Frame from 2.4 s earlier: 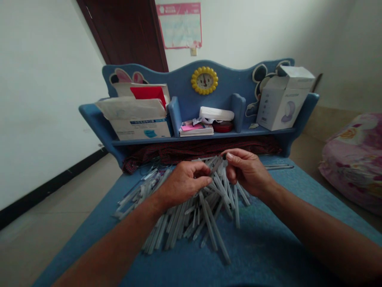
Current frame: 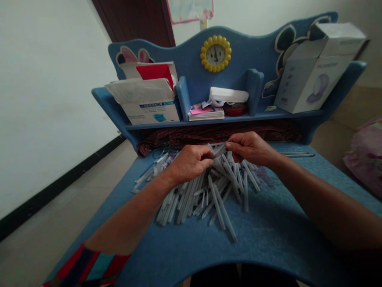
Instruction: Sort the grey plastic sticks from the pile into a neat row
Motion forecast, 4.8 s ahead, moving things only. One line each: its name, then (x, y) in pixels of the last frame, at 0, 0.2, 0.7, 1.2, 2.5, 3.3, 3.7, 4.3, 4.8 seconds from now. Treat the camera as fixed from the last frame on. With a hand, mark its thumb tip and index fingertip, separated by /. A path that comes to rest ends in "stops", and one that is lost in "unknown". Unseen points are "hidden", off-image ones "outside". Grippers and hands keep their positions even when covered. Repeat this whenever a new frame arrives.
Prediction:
right hand: (225, 146)/(228, 155) (225, 147)/(229, 156) (225, 152)/(233, 161) (225, 152)/(225, 153) (223, 147)/(226, 151) (222, 145)/(227, 152) (222, 143)/(232, 155) (220, 143)/(231, 155) (225, 149)/(226, 150)

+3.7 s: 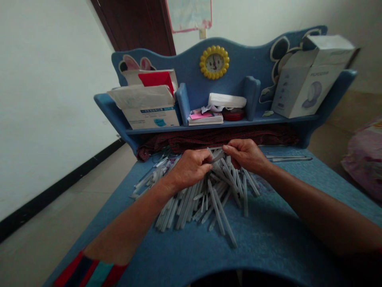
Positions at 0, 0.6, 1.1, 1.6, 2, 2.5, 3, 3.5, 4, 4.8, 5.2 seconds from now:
grey plastic pen with dark end: (216, 157) (216, 157) (218, 156) (218, 157) (217, 157) (217, 157) (217, 157) (216, 153) (205, 149) (197, 142) (196, 145)
left hand: (209, 166)/(210, 168) (211, 168)/(211, 168) (209, 166)/(209, 166) (210, 167)/(209, 168) (210, 166)/(210, 167) (210, 166)/(209, 167) (210, 166)/(209, 167) (207, 161)/(207, 161) (202, 156)/(199, 155) (205, 146)/(199, 148) (202, 141)/(197, 143)
right hand: (221, 147)/(231, 160) (220, 147)/(231, 160) (224, 154)/(226, 154) (224, 154)/(229, 157) (224, 153)/(229, 158) (224, 152)/(230, 160) (225, 155)/(225, 155) (222, 154)/(228, 159) (218, 152)/(223, 162) (215, 174)/(216, 175) (211, 168)/(214, 164)

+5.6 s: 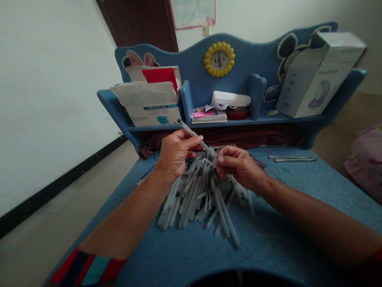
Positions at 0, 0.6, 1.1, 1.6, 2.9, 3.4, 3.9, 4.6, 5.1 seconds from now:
grey plastic pen with dark end: (198, 140) (197, 138) (200, 140) (202, 143) (210, 142) (221, 160) (242, 144) (282, 163) (282, 163)
left hand: (205, 138)/(198, 138) (199, 136)/(193, 136) (202, 138)/(196, 137) (205, 141)/(202, 142) (215, 142)/(209, 148) (220, 147)/(212, 158) (220, 148)/(216, 161) (212, 163)/(213, 162) (211, 164)/(213, 162)
right hand: (219, 161)/(222, 160) (223, 155)/(226, 153) (222, 154)/(226, 153) (217, 158)/(217, 155) (216, 159)/(219, 166) (226, 160)/(212, 151) (240, 154)/(235, 157) (295, 165)/(290, 168) (291, 162)/(287, 163)

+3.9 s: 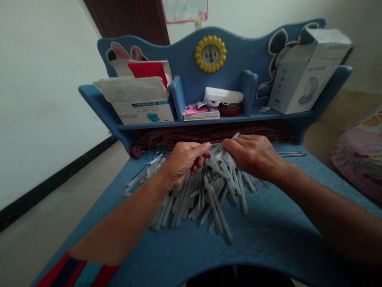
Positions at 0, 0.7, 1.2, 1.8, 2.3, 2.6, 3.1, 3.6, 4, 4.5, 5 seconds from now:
grey plastic pen with dark end: (232, 141) (273, 159) (273, 159) (283, 161) stops
thin pen refill: hidden hidden hidden hidden hidden hidden hidden hidden hidden (212, 157) (251, 117)
long grey plastic stick: (222, 217) (222, 217) (222, 217) (222, 217) (237, 215) (240, 214) stops
grey plastic stick: (214, 206) (214, 206) (214, 206) (214, 206) (223, 206) stops
left hand: (211, 145)/(208, 159) (204, 161)/(206, 160) (204, 162)/(206, 160) (203, 161)/(204, 160) (200, 156)/(201, 156) (199, 154)/(200, 154) (209, 161)/(214, 159) (191, 147)/(193, 146) stops
right hand: (232, 151)/(228, 154) (286, 160)/(282, 163) (282, 158)/(278, 159) (223, 175)/(225, 174) (225, 174)/(229, 178) (224, 173)/(230, 178) (218, 167)/(224, 171) (210, 199)/(208, 201) (201, 206)/(207, 209) (221, 161)/(216, 162) (259, 111)/(255, 113)

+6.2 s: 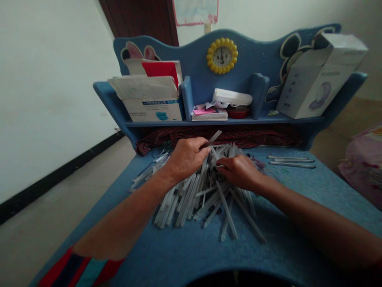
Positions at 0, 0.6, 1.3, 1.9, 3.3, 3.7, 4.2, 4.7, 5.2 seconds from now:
grey plastic pen with dark end: (211, 140) (210, 142) (215, 147) (216, 150) (219, 155) stops
left hand: (209, 149)/(210, 150) (207, 151)/(209, 151) (208, 156)/(210, 158) (210, 158)/(213, 160) (212, 165)/(210, 171) (212, 166)/(210, 171) (213, 166)/(212, 170) stops
right hand: (220, 167)/(219, 169) (217, 161)/(217, 163) (230, 141)/(231, 142) (228, 143)/(229, 144) (231, 153)/(230, 153) (230, 151)/(237, 161) (231, 152)/(235, 161) (232, 148)/(236, 160) (231, 149)/(233, 156)

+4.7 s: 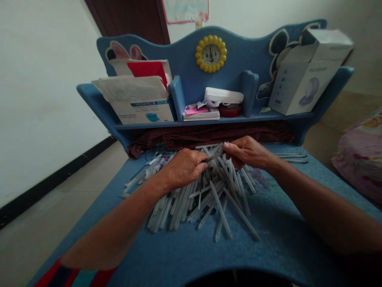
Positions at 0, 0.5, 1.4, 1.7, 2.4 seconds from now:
grey plastic pen with dark end: (213, 157) (213, 156) (213, 150) (214, 149) (206, 153)
left hand: (205, 166)/(206, 170) (206, 165)/(205, 169) (203, 157)/(202, 158) (202, 157)/(203, 154) (192, 155)/(194, 157)
right hand: (222, 148)/(228, 160) (221, 150)/(225, 156) (220, 145)/(228, 158) (221, 143)/(229, 157) (215, 150)/(222, 165)

